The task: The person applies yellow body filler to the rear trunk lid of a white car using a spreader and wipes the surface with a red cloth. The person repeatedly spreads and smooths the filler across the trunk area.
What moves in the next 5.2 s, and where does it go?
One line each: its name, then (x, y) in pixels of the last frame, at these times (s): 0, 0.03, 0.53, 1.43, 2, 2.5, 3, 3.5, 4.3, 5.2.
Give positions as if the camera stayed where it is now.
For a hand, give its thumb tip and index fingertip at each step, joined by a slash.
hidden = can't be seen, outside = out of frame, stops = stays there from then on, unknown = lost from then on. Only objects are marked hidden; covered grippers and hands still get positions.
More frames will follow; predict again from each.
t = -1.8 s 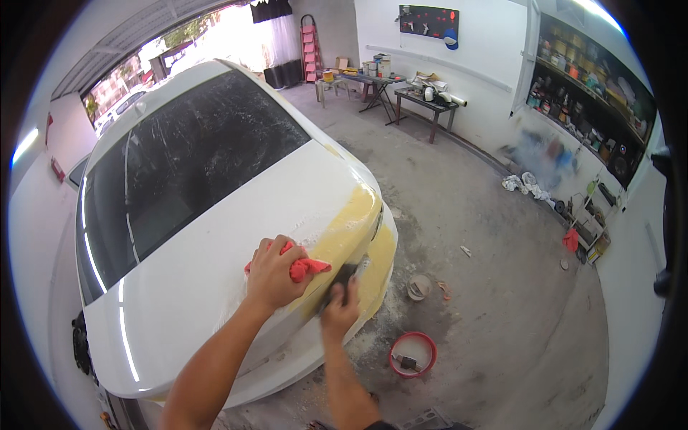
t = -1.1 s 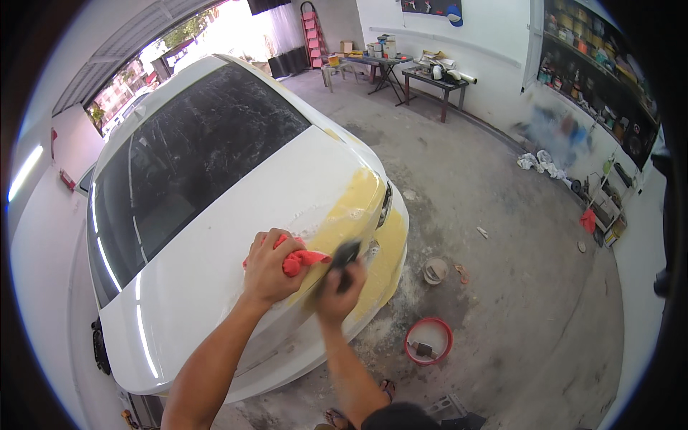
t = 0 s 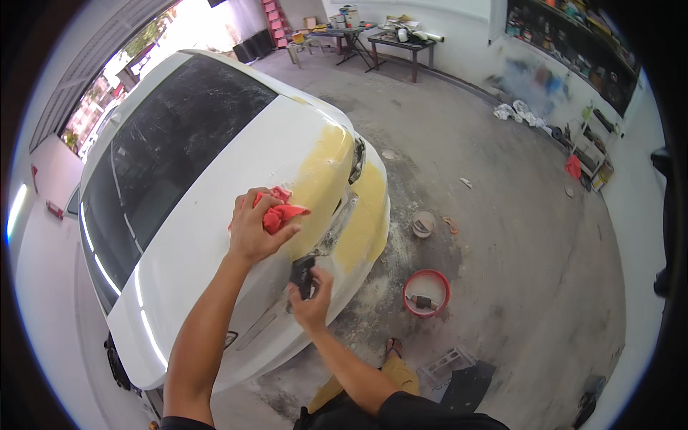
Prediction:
red cloth: (277, 213) (278, 215) (281, 225) (282, 205) (281, 207) (280, 207) (259, 215) (204, 214) (286, 207) (282, 217)
small black sanding block: (302, 277) (308, 276) (316, 233) (307, 257) (298, 260) (294, 254) (425, 286) hidden hidden (427, 283)
long black sanding block: (423, 302) (423, 302) (423, 302) (423, 302) (423, 302) (423, 302) (420, 305) (419, 307) (417, 273) (274, 178)
white car trunk lid: (226, 231) (226, 231) (226, 231) (226, 231) (226, 231) (226, 231) (235, 217) (183, 214) (241, 218) (225, 219)
left hand: (293, 225)/(278, 206) (294, 228)/(279, 209) (290, 229)/(287, 219) (291, 207)/(279, 196) (288, 212)/(278, 198) (289, 212)/(277, 199) (263, 220)/(261, 206) (226, 224)/(217, 209) (304, 224)/(295, 214) (273, 178)/(288, 173)
right hand: (292, 282)/(310, 267) (295, 282)/(314, 265) (296, 253)/(308, 242) (300, 252)/(311, 242) (289, 257)/(299, 246) (292, 247)/(303, 239) (436, 275)/(433, 276) (421, 303)/(420, 309) (423, 268)/(418, 278) (292, 189)/(276, 161)

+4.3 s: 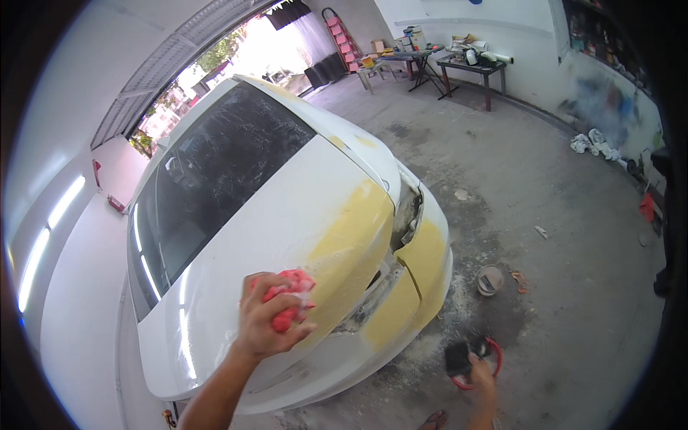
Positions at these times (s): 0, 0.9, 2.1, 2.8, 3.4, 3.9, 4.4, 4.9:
red cloth: (288, 298) (282, 309) (279, 296) (284, 284) (313, 283) (291, 290) (294, 278) (292, 271)
long black sanding block: (464, 356) (247, 276) (364, 290) (366, 286) (328, 326) (353, 307) (365, 288) (339, 316)
white car trunk lid: (258, 285) (235, 286) stops
left hand: (311, 318)/(301, 306) (293, 249)/(312, 243) (308, 297)/(296, 272) (303, 291)/(298, 268) (330, 287)/(327, 268) (307, 293)/(302, 272) (308, 282)/(302, 260) (306, 277)/(299, 257)
right hand: (472, 351)/(464, 360) (292, 282)/(273, 246) (365, 286)/(382, 279) (367, 273)/(385, 268) (339, 304)/(357, 298) (346, 305)/(370, 296) (361, 288)/(382, 281) (345, 302)/(369, 292)

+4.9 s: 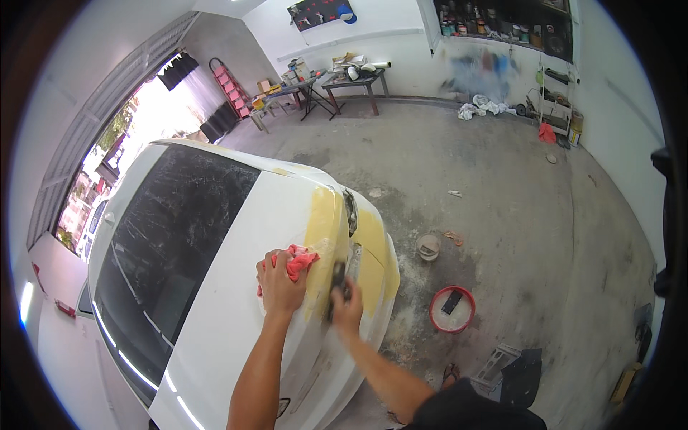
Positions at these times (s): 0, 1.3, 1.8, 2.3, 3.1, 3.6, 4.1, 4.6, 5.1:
red cloth: (297, 261) (293, 263) (291, 262) (261, 266) (259, 264) (262, 264) (263, 263) (267, 262) (271, 260)
long black sanding block: (338, 288) (345, 222) (340, 271) (348, 216) (333, 272) (350, 222) (344, 258) (340, 258) (338, 250)
left hand: (303, 270)/(291, 257) (297, 273)/(287, 263) (295, 272)/(284, 261) (268, 267)/(253, 262) (280, 260)/(263, 251) (284, 260)/(267, 251) stops
right hand: (334, 282)/(346, 270) (341, 235)/(348, 227) (337, 258)/(342, 254) (342, 225)/(349, 218) (333, 262)/(341, 256) (341, 232)/(346, 226) (340, 247)/(346, 240) (336, 243)/(345, 234) (330, 250)/(341, 238)

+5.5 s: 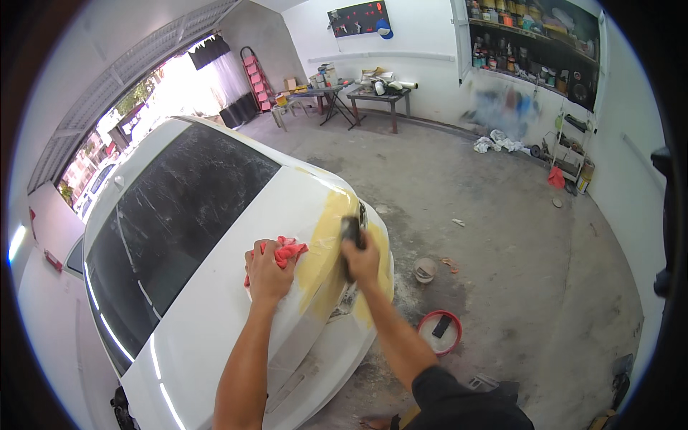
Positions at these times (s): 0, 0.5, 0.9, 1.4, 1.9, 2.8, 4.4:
red cloth: (284, 253) (275, 257) (272, 259) (282, 257) (293, 253) (306, 248) (236, 332)
long black sanding block: (350, 246) (355, 225) (338, 261) (346, 257) (344, 266) (349, 276) (492, 319)
white car trunk lid: (237, 299) (237, 299) (237, 299) (237, 299) (237, 299) (237, 299) (225, 316)
left hand: (292, 258)/(281, 248) (288, 260)/(276, 250) (286, 261)/(274, 251) (292, 262)/(279, 250) (299, 260)/(285, 248) (310, 259)/(300, 242) (255, 343)/(234, 332)
right hand: (342, 244)/(352, 233) (349, 225)/(355, 221) (330, 256)/(347, 250) (340, 245)/(352, 240) (334, 258)/(347, 251) (342, 267)/(345, 265) (499, 310)/(497, 308)

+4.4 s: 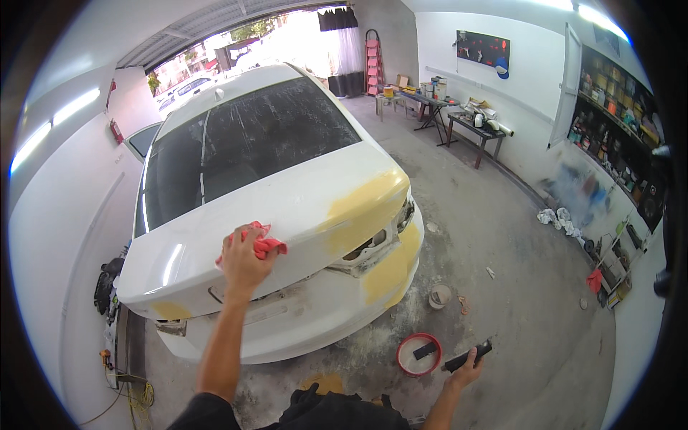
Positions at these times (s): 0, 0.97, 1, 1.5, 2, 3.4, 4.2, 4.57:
red cloth: (261, 244) (355, 218) (346, 220) (284, 243) (279, 242) (242, 222) (268, 264) (322, 242)
long black sanding block: (467, 356) (484, 410) (480, 405) (393, 364) (401, 346) (474, 387) (441, 341) (419, 244)
white car trunk lid: (258, 231) (253, 239) (252, 239) (228, 248) (241, 235) (265, 220) (270, 230) (275, 234)
left hand: (274, 251)/(264, 233) (355, 230)/(360, 203) (343, 236)/(348, 208) (284, 263)/(280, 218) (294, 249)/(293, 217) (365, 194)/(370, 171) (270, 267)/(270, 255) (313, 225)/(314, 212)
right hand: (476, 351)/(476, 350) (497, 405)/(499, 403) (491, 400)/(494, 397) (398, 357)/(409, 353) (420, 343)/(403, 335) (488, 384)/(477, 381) (446, 333)/(446, 328) (416, 256)/(420, 240)

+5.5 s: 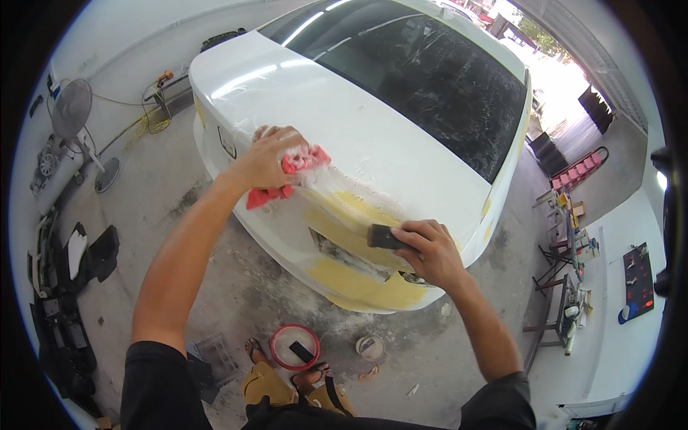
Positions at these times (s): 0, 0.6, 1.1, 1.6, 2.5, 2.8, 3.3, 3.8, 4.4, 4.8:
red cloth: (296, 169) (306, 180) (304, 176) (305, 173) (305, 176) (304, 175) (305, 170) (306, 168) (300, 173) (351, 198)
long black sanding block: (396, 239) (401, 252) (342, 209) (381, 232) (412, 250) (354, 215) (401, 242) (383, 228) (328, 207) (458, 278)
left hand: (301, 186)/(310, 156) (299, 201)/(307, 157) (298, 203)/(311, 149) (298, 202)/(311, 147) (299, 203)/(311, 150) (297, 204)/(310, 151) (298, 199)/(307, 146) (297, 198)/(305, 144) (296, 204)/(303, 146) (361, 219)/(367, 191)
right hand: (413, 260)/(407, 239) (394, 256)/(383, 235) (364, 235)/(357, 208) (392, 244)/(376, 224) (398, 251)/(384, 229) (362, 238)/(363, 214) (375, 240)/(377, 214) (368, 236)/(369, 211) (349, 230)/(337, 211) (460, 291)/(461, 274)

